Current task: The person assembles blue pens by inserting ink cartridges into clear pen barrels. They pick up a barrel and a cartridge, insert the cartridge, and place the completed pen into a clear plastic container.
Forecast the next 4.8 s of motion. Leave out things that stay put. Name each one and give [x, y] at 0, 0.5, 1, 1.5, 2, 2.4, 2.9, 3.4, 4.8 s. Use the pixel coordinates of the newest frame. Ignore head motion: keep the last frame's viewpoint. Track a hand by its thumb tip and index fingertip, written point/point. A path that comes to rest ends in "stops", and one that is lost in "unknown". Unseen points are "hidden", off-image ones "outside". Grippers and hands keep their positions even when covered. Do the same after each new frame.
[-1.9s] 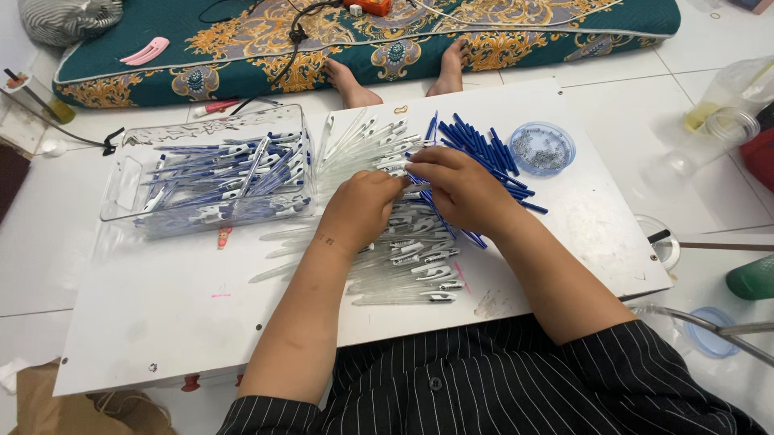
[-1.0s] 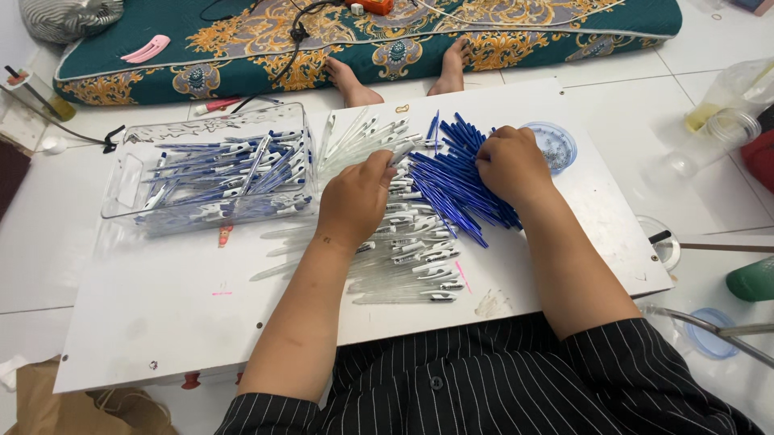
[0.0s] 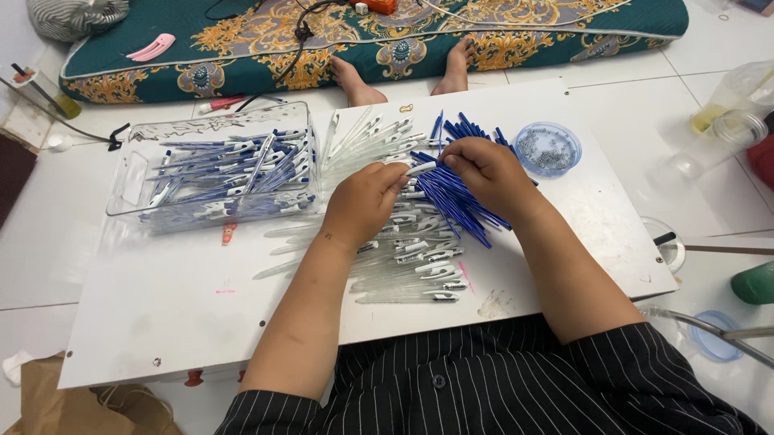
left hand: [404, 176]/[413, 172] [413, 185]/[420, 180] [411, 188]/[420, 182] [405, 183]/[413, 169] [409, 181]/[416, 169] [411, 184]/[419, 170] [412, 184]/[420, 176] [413, 187]/[420, 178] [389, 198]/[389, 193]
right hand: [451, 150]/[439, 156] [441, 162]/[429, 167] [442, 162]/[427, 163] [460, 143]/[456, 145] [450, 144]/[449, 150] [449, 147]/[446, 152] [448, 143]/[448, 167] [448, 143]/[446, 169] [551, 129]/[557, 131]

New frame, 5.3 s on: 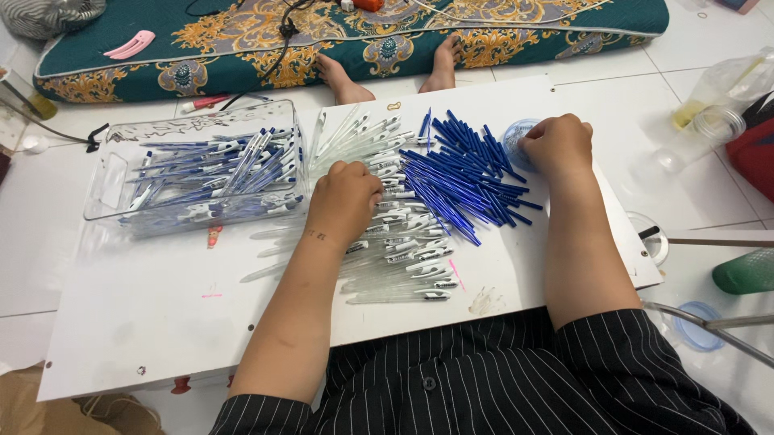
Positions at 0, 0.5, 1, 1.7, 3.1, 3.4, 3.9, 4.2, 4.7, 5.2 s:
clear pen barrel with white clip: [385, 193] [390, 185] [391, 180] stops
left hand: [376, 195]/[377, 197] [374, 186]/[377, 189] [375, 182]/[376, 184] [380, 179]/[382, 178] [381, 180]/[383, 177] [381, 183]/[382, 180] [384, 182]/[387, 179] [384, 182]/[386, 178] stops
right hand: [527, 141]/[532, 135] [526, 138]/[533, 134] [534, 134]/[535, 131] [531, 125]/[534, 119] [542, 128]/[545, 127] [532, 142]/[534, 135] [542, 110]/[543, 109] [540, 112]/[544, 116] [548, 127]/[549, 126] [539, 142]/[542, 138]

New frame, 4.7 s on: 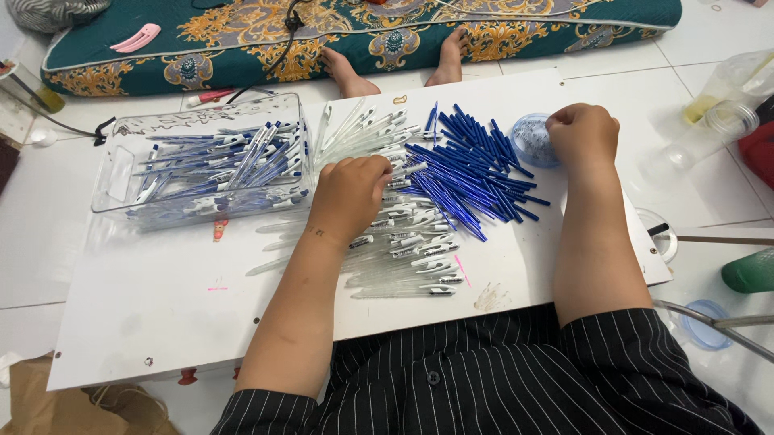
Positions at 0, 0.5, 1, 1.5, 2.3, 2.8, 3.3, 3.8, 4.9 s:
blue ink cartridge: hidden hidden hidden hidden hidden hidden [450, 176] [446, 140] [432, 147]
left hand: [386, 176]/[389, 173] [384, 177]/[386, 175] [386, 177]/[388, 175] [386, 175]/[390, 177] [396, 170]/[396, 170] [399, 171]/[401, 168] [394, 168]/[397, 154] [392, 169]/[394, 156] [398, 171]/[401, 158]
right hand: [555, 121]/[557, 120] [547, 137]/[549, 133] [537, 136]/[541, 131] [543, 99]/[539, 94] [440, 144]/[436, 144] [433, 151]/[430, 143] [450, 178]/[447, 170] [465, 143]/[451, 133] [435, 152]/[431, 148]

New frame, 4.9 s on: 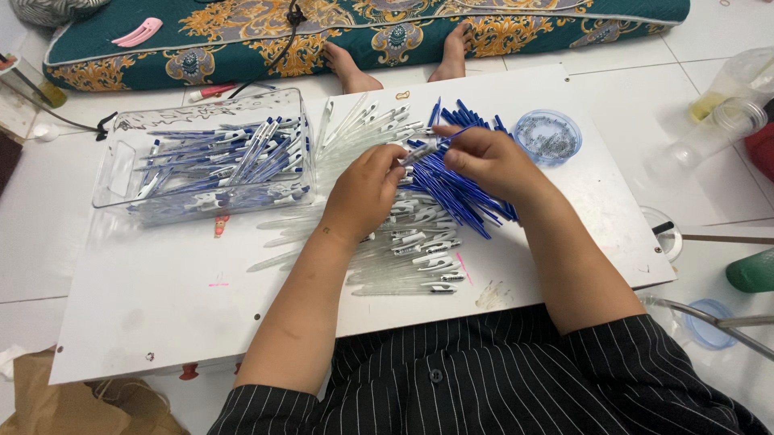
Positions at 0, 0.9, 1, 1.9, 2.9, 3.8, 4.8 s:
dark blue pen plunger tube: hidden hidden [475, 158] [458, 139] [445, 153] [448, 151] hidden
right hand: [439, 149]/[435, 145] [479, 159]/[477, 152] [477, 161]/[474, 153] [465, 134]/[463, 128] [451, 138]/[448, 147] [454, 139]/[451, 141] [442, 144]/[441, 151]

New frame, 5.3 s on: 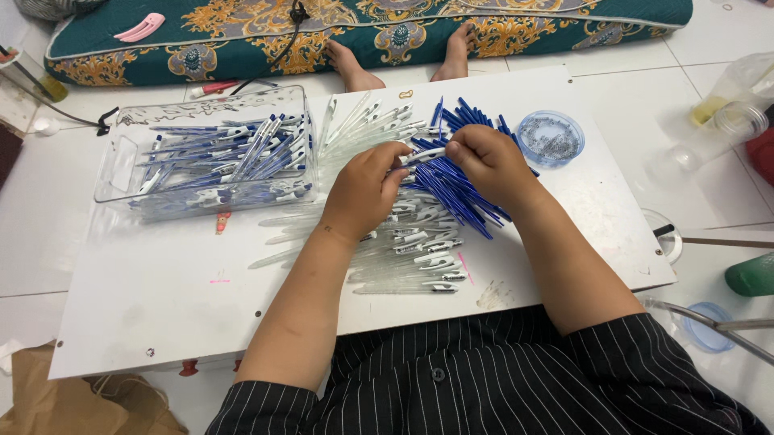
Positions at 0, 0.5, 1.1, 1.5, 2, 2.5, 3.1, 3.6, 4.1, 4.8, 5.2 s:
clear pen barrel with white clip: [416, 157] [417, 159] [418, 160] [383, 132] hidden hidden hidden hidden hidden hidden hidden
clear pen barrel with white clip: hidden hidden hidden hidden hidden [389, 169] [393, 166] [399, 158] [410, 163] [403, 158] [403, 158]
left hand: [404, 169]/[408, 150] [404, 168]/[409, 156] [409, 173]/[412, 163] [366, 138]/[373, 131] [340, 132]/[344, 121] [379, 177]/[381, 169] [387, 173]/[388, 164] [393, 164]/[396, 154] [402, 170]/[407, 158] [398, 168]/[399, 157] [397, 167]/[398, 157]
right hand: [449, 138]/[449, 153] [449, 139]/[445, 152] [450, 141]/[443, 144] [484, 108]/[471, 112] [519, 103]/[516, 105] [558, 119]/[563, 121] [538, 132]/[543, 128] [517, 110]/[514, 108] [447, 146]/[440, 146] [435, 186]/[441, 169] [434, 194]/[442, 190]

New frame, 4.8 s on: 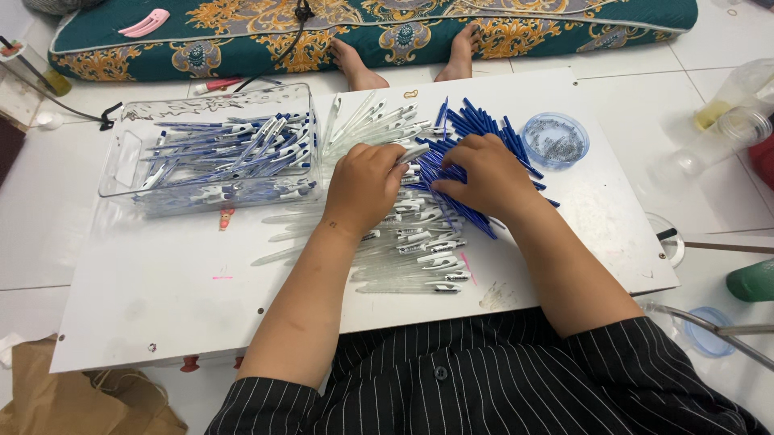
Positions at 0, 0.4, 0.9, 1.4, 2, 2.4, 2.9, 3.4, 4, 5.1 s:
dark blue pen plunger tube: hidden hidden hidden hidden hidden hidden [467, 164] [442, 143] [440, 160] [434, 146]
blue ink cartridge: hidden hidden [443, 187] [460, 146] [501, 120] [469, 143] hidden hidden hidden hidden
right hand: [440, 185]/[446, 168] [439, 193]/[447, 189] [439, 193]/[446, 189] [465, 160]/[452, 142] [496, 117]/[471, 125] [449, 144]/[443, 140] [465, 171]/[463, 159] [457, 145]/[450, 136] [444, 157]/[436, 154] [453, 145]/[448, 144]

